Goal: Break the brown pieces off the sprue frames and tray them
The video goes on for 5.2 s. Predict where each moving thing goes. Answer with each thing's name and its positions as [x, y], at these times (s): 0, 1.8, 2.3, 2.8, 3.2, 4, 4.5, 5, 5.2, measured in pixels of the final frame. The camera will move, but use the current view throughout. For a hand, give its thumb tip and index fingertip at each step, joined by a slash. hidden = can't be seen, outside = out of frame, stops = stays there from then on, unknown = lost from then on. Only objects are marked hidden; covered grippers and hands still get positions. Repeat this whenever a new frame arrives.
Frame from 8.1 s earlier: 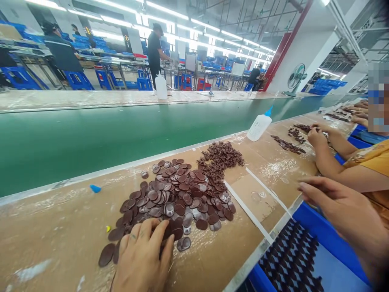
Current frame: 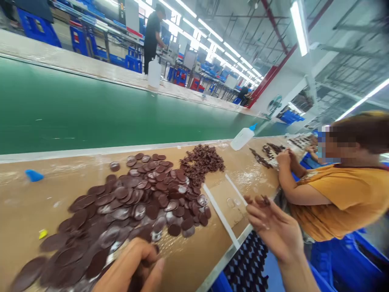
small brown molded plastic figure: [266, 200] hidden hidden [164, 258] [155, 259] [162, 254] [159, 258] stops

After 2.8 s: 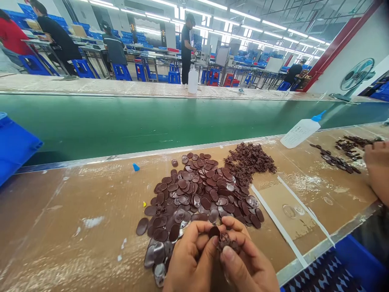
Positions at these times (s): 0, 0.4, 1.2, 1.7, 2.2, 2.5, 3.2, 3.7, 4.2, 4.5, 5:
small brown molded plastic figure: [227, 245] [220, 243] [222, 242] [221, 244] [221, 245] [220, 245] [221, 244] [220, 247] [221, 245] [222, 247] [221, 249]
left hand: [220, 237]/[214, 232] [219, 240]/[215, 236] [215, 246]/[216, 235] [216, 259]/[219, 238] [217, 260]/[216, 238] [215, 260]/[216, 239] [216, 263]/[218, 241] [217, 260]/[220, 246] [218, 262]/[221, 247] stops
right hand: [228, 249]/[220, 245] [223, 248]/[215, 246] [224, 245]/[219, 230] [225, 247]/[220, 227] [225, 248]/[218, 231] [225, 248]/[217, 234] [226, 247]/[219, 233] [225, 244]/[218, 229] [225, 246]/[220, 228] [226, 250]/[220, 235] [225, 248]/[219, 234]

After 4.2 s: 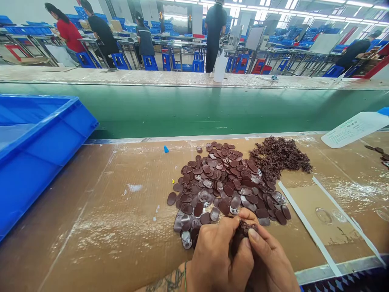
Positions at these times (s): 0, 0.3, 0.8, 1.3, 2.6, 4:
right hand: [251, 230]/[244, 215] [252, 233]/[245, 220] [252, 232]/[244, 219] [251, 230]/[244, 220] [250, 231]/[246, 232] [248, 229]/[241, 216]

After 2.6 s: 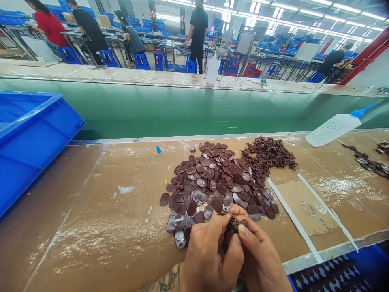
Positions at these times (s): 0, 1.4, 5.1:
left hand: [233, 238]/[238, 222] [232, 235]/[236, 221] [219, 214]/[216, 198]
right hand: [242, 226]/[238, 226] [240, 224]/[234, 212] outside

